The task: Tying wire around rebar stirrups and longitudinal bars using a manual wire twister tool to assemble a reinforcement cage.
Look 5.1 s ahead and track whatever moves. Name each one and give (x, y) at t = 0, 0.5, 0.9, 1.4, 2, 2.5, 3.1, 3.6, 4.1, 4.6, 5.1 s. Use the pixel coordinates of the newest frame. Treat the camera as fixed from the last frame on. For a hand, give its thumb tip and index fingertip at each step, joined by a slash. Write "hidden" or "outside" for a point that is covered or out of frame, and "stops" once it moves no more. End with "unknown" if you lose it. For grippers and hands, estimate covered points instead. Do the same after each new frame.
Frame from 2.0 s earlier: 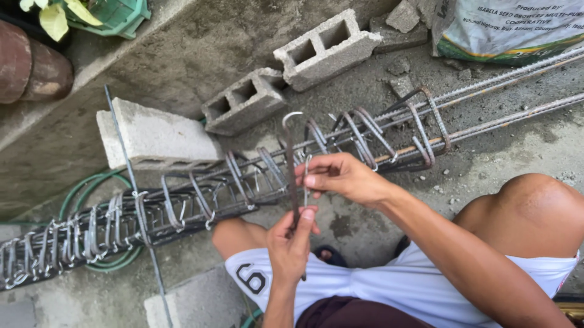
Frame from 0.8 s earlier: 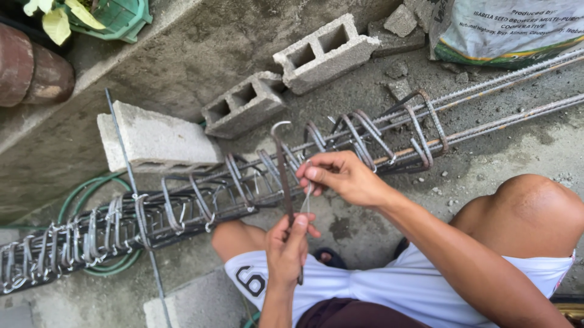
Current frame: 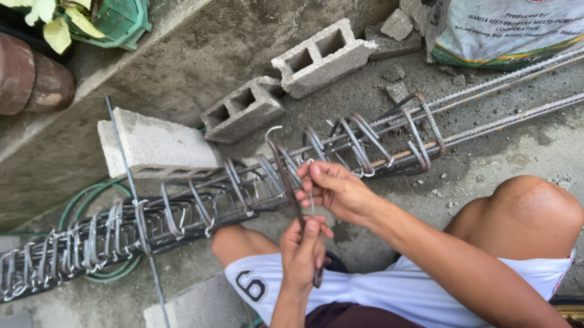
metal hook wire twister tool: (294, 200) (289, 193) (296, 206) (279, 197) (293, 205) (302, 206) (348, 195) (375, 178) (380, 177) (384, 169) (393, 161)
folded silver tie wire: (312, 196) (306, 187) (308, 194) (307, 191) (330, 193) (339, 199) (373, 189) (387, 178) (383, 179) (382, 175) (391, 172)
left hand: (311, 223)/(322, 218) (304, 218)/(304, 215) (303, 223)/(302, 218) (295, 222)/(298, 216) (310, 226)/(318, 225) (319, 232)/(325, 233) (354, 220)/(355, 219) (367, 206)/(365, 205) (367, 201)/(367, 198) (370, 194)/(372, 185) (383, 183)/(382, 182)
right hand: (313, 169)/(301, 174) (307, 169)/(300, 173) (308, 175)/(296, 175) (308, 170)/(299, 173) (382, 132)/(380, 122) (405, 131)/(413, 133) (403, 105)/(404, 116) (412, 136)/(406, 123) (423, 174)/(420, 137) (409, 169)/(412, 134) (407, 171)/(418, 140)

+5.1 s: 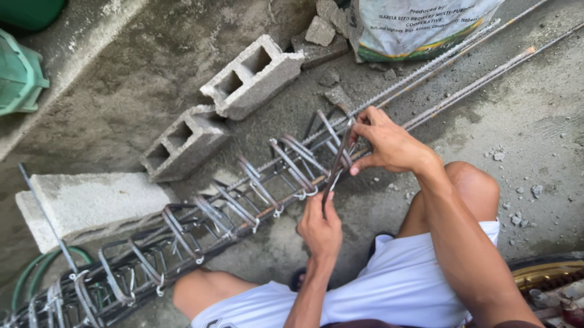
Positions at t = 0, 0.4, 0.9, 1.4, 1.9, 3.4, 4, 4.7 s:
metal hook wire twister tool: (335, 170) (324, 167) (326, 164) (339, 159) (328, 164) (326, 160) (313, 188) (316, 179)
left hand: (330, 194)/(330, 193) (330, 195)/(330, 194) (330, 195)/(328, 195) (339, 192)/(335, 192) (333, 194)/(334, 198) (311, 210)/(313, 179) (289, 234)/(298, 202) (295, 228)/(302, 196)
right hand: (350, 178)/(354, 143) (348, 179)/(351, 140) (356, 171)/(354, 141) (348, 170)/(350, 145) (344, 174)/(351, 154) stops

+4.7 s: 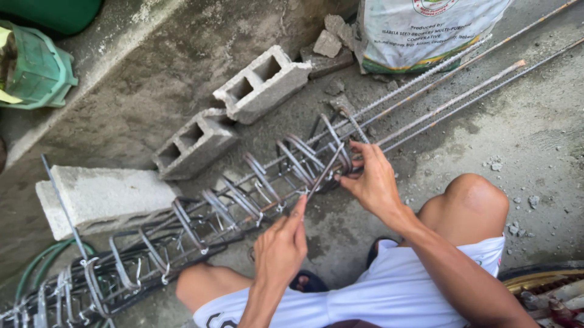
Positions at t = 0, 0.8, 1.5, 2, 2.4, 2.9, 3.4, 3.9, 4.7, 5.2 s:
metal hook wire twister tool: (318, 182) (314, 185) (310, 192) (312, 189) (311, 190) (303, 194) (308, 182) (311, 190) (301, 210) (301, 210)
folded silver tie wire: (336, 177) (335, 175) (341, 172) (343, 171) (343, 170) (345, 171) (347, 170) (349, 169) stops
left hand: (297, 228)/(305, 197) (294, 223)/(302, 197) (275, 225)/(292, 203) (275, 225)/(288, 203) (276, 227)/(289, 202) (262, 239)/(268, 202) (287, 206)/(267, 196) (305, 236)/(273, 201) (287, 263)/(273, 215) (289, 263)/(274, 221)
right hand: (342, 180)/(353, 144) (342, 176)/(350, 161) (342, 176)/(342, 152) (341, 178)/(342, 155) (344, 176)/(341, 155) (349, 174)/(340, 163) (351, 176)/(343, 162) (350, 177)/(352, 148) (349, 178)/(356, 159) (346, 184)/(355, 175)

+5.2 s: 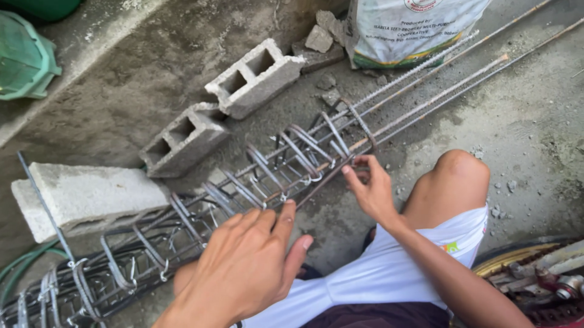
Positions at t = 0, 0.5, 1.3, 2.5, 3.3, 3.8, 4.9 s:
metal hook wire twister tool: (315, 191) (333, 196) (335, 204) (352, 191) (337, 197) (344, 153) (362, 96)
folded silver tie wire: (352, 161) (355, 165) (356, 169) (352, 168) (352, 166) (358, 155) (361, 153)
left hand: (305, 243)/(287, 204) (316, 256)/(307, 210) (309, 268)/(310, 224) (353, 265)/(347, 267) (332, 273)/(314, 222) (330, 204)/(315, 201) (358, 137)/(343, 133)
right hand: (347, 172)/(355, 164) (357, 173)/(363, 156) (359, 175)/(360, 166) (360, 171)/(355, 172) (359, 172)/(356, 176) (366, 155)/(361, 159) (355, 162)/(356, 163)

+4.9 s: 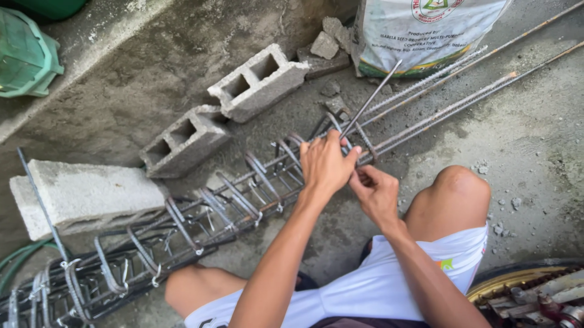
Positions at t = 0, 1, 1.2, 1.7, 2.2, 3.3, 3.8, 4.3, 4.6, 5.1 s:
metal hook wire twister tool: (361, 110) (359, 115) (361, 114) (363, 117) (366, 117) (358, 170) (346, 202) (350, 209) (357, 215) (360, 223)
folded silver tie wire: (360, 167) hidden hidden (372, 169) (370, 166) (374, 170) (380, 168) (377, 163) stops
left hand: (357, 151)/(341, 146) (357, 149)/(340, 145) (357, 152)/(341, 147) (356, 155)/(341, 151) (359, 156)/(342, 151) (335, 213)/(334, 199) (319, 256)/(327, 226) (324, 262)/(329, 231) (337, 279)/(339, 242) (348, 296)/(342, 255)
right hand: (353, 175)/(354, 176) (340, 186)/(344, 188) (347, 190)/(349, 192) (384, 161)/(383, 171) (381, 158)/(378, 164) (381, 177)/(384, 177) (388, 174)/(386, 174) (380, 175)/(380, 174) (381, 173)/(379, 180) (384, 171)/(382, 178)

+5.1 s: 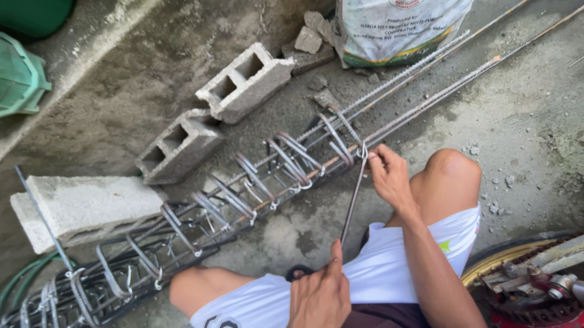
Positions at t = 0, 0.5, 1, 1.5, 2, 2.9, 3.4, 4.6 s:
metal hook wire twister tool: (350, 211) (359, 222) (380, 232) (366, 226) (381, 231) (392, 240) (394, 240) (389, 218)
left hand: (342, 282)/(335, 243) (364, 287)/(342, 264) (415, 296)/(409, 284) (397, 305)/(355, 258) (408, 312)/(385, 269) (411, 305)/(420, 272) (402, 310)/(415, 272) (438, 304)/(441, 292)
right hand: (373, 159)/(371, 166) (369, 162)/(369, 160) (367, 164)/(368, 162) (365, 163)/(366, 160) (366, 163)/(366, 159) (380, 154)/(374, 157) (366, 165)/(358, 169) (372, 158)/(367, 166)

